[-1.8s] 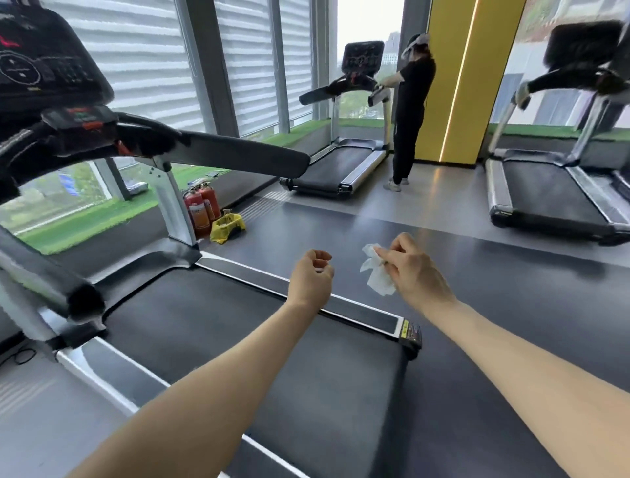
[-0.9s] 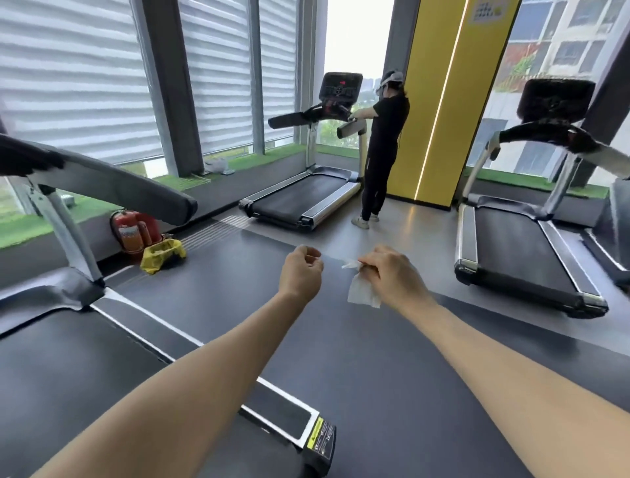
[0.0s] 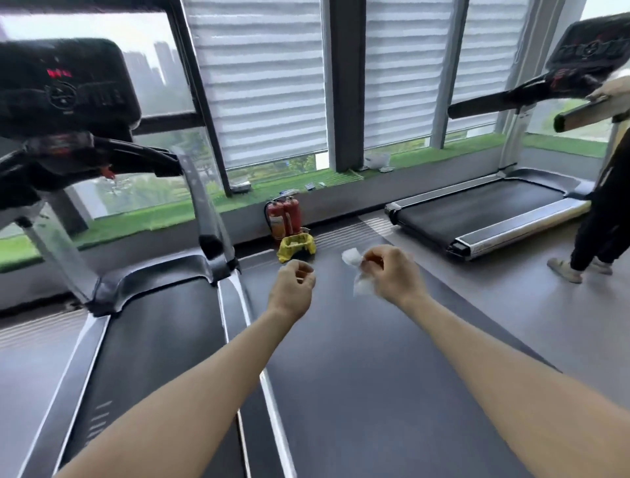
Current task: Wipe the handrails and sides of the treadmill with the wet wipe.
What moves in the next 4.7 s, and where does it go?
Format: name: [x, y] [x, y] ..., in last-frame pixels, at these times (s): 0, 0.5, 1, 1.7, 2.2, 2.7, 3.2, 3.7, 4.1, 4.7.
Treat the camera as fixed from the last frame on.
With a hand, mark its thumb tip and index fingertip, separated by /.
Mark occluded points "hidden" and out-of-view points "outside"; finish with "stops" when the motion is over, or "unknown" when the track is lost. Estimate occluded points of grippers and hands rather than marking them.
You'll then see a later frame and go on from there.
white wet wipe: [358, 272] [312, 187] [265, 175] [206, 169] [195, 164] [192, 160] [196, 166] [199, 172] [202, 180] [203, 178]
left hand: [312, 271]/[313, 268] [283, 197]/[284, 196] [244, 175]/[242, 177] [193, 162]/[189, 158] stops
right hand: [365, 258]/[362, 262] [318, 181]/[314, 185] [265, 168]/[264, 172] [210, 161]/[207, 163] [198, 163]/[196, 164] [195, 162]/[195, 164] [199, 168]/[198, 169] [202, 173]/[199, 174] [206, 183]/[202, 182] [207, 183]/[203, 179]

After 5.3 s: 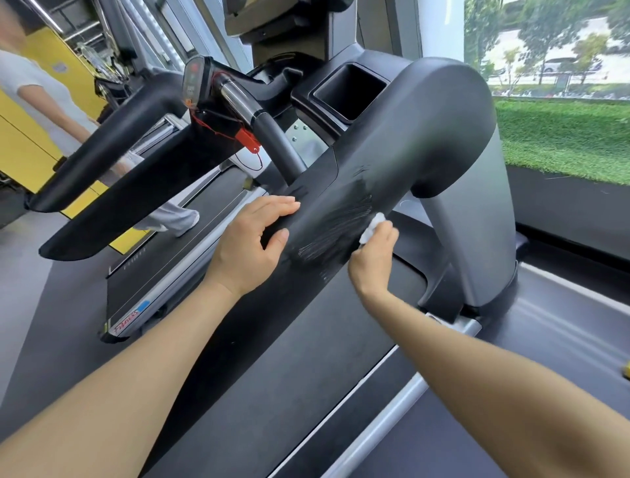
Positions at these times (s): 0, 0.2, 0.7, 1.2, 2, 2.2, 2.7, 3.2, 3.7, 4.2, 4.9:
white wet wipe: [371, 229] [335, 256] [328, 242] [316, 216] [218, 280] [261, 228] [266, 219] [247, 236] [241, 252] [226, 264] [254, 231]
left hand: [283, 229]/[298, 203] [281, 229]/[296, 202] [280, 229]/[296, 201] [231, 262]/[249, 244] [193, 304]/[214, 282] [187, 309]/[212, 284] [192, 305]/[210, 284] stops
right hand: [373, 252]/[367, 233] [337, 276]/[329, 264] [334, 260]/[328, 254] [324, 231]/[321, 220] [229, 287]/[222, 271] [270, 229]/[252, 217] [282, 222]/[268, 208] [254, 240]/[249, 240] [255, 254]/[243, 237] [241, 266]/[229, 256] [263, 228]/[253, 213]

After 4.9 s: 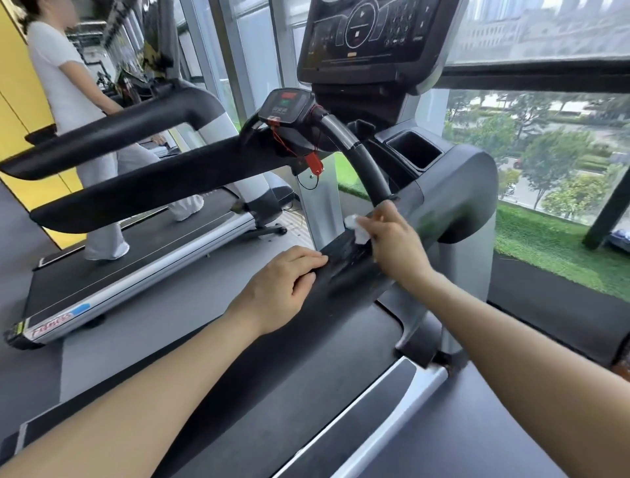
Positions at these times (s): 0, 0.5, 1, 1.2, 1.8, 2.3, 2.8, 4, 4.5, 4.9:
white wet wipe: [357, 228] [332, 254] [329, 254] [364, 222] [368, 220] [289, 281] [329, 245] [276, 288] [296, 269] [275, 321]
left hand: [310, 272]/[327, 257] [310, 273]/[327, 258] [312, 271]/[328, 256] [312, 269]/[327, 255] [311, 269]/[325, 256] [269, 305]/[286, 289] [255, 317]/[270, 298] [253, 319]/[269, 302] [249, 316]/[264, 299] [256, 299]/[253, 291]
right hand: [369, 226]/[359, 214] [346, 254]/[334, 246] [343, 257]/[330, 248] [376, 223]/[360, 206] [381, 218]/[367, 200] [298, 284]/[291, 278] [341, 251]/[331, 236] [284, 289]/[278, 288] [309, 269]/[301, 261] [275, 298]/[256, 285]

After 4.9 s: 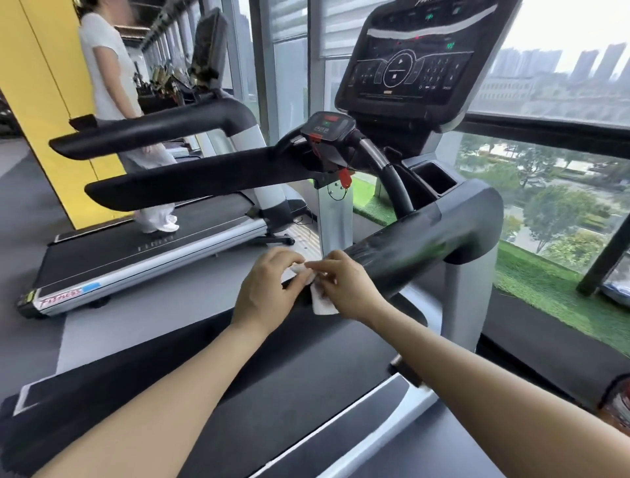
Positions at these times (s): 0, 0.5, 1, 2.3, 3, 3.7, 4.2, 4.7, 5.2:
white wet wipe: [319, 291] [293, 309] [310, 284] [294, 281] [331, 271] [327, 277] [288, 288] [240, 312] [166, 344]
left hand: [308, 270]/[305, 264] [282, 293]/[278, 296] [297, 272]/[299, 275] [280, 266]/[284, 273] [320, 261]/[325, 266] [314, 263]/[317, 266] [269, 279]/[277, 281] [211, 317]/[216, 312] [134, 355]/[133, 351]
right hand: [320, 274]/[304, 262] [385, 262]/[367, 246] [385, 265]/[369, 245] [383, 269]/[369, 246] [382, 269]/[369, 245] [383, 271]/[370, 245] [327, 318]/[315, 293] [329, 318]/[316, 287] [312, 303]/[304, 270]

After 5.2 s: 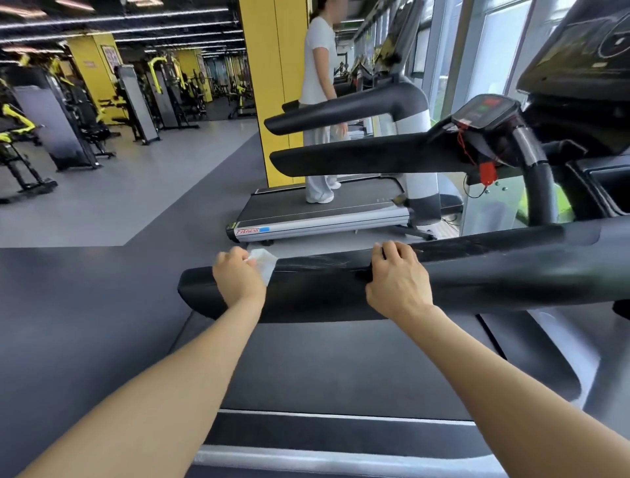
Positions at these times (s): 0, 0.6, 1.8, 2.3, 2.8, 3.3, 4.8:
white wet wipe: [263, 264] [234, 268] [226, 264] [243, 265] [230, 264] [258, 259] [498, 286]
left hand: [243, 261]/[245, 260] [214, 272]/[216, 269] [208, 266]/[201, 264] [221, 267]/[215, 262] [213, 266]/[203, 263] [244, 254]/[236, 254] [477, 280]/[479, 287]
right hand: [374, 276]/[378, 246] [341, 293]/[342, 263] [336, 285]/[342, 260] [337, 286]/[342, 261] [339, 290]/[342, 262] [345, 295]/[342, 262] [506, 333]/[496, 310]

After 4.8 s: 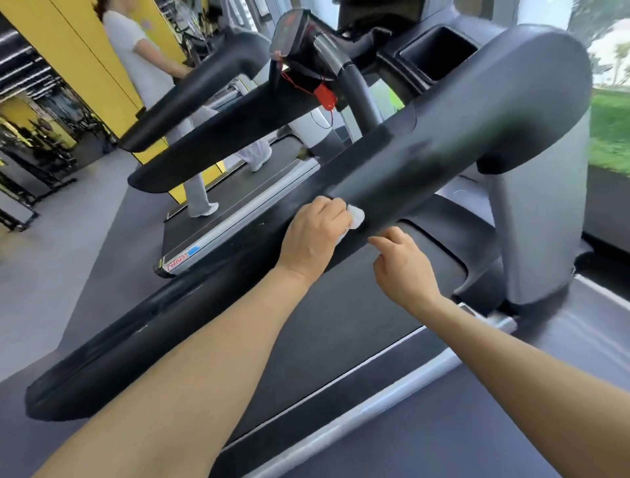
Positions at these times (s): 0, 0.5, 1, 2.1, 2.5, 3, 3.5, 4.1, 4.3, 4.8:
white wet wipe: [353, 217] [344, 242] [330, 268] [297, 295] [334, 238] [328, 229] [305, 235] [288, 234] [249, 293] [315, 268]
left hand: [333, 221]/[338, 227] [314, 242]/[331, 238] [300, 265]/[305, 275] [265, 296]/[272, 306] [300, 243]/[319, 242] [300, 241]/[315, 232] [283, 249]/[294, 236] [266, 241]/[280, 229] [226, 299]/[243, 286] [288, 274]/[304, 266]
right hand: [386, 254]/[372, 236] [384, 239]/[384, 219] [387, 251]/[381, 232] [384, 247]/[374, 226] [372, 241]/[364, 228] [355, 250]/[351, 239] [351, 249]/[351, 238] [348, 258]/[347, 246] [346, 263]/[344, 248] [363, 266]/[356, 252]

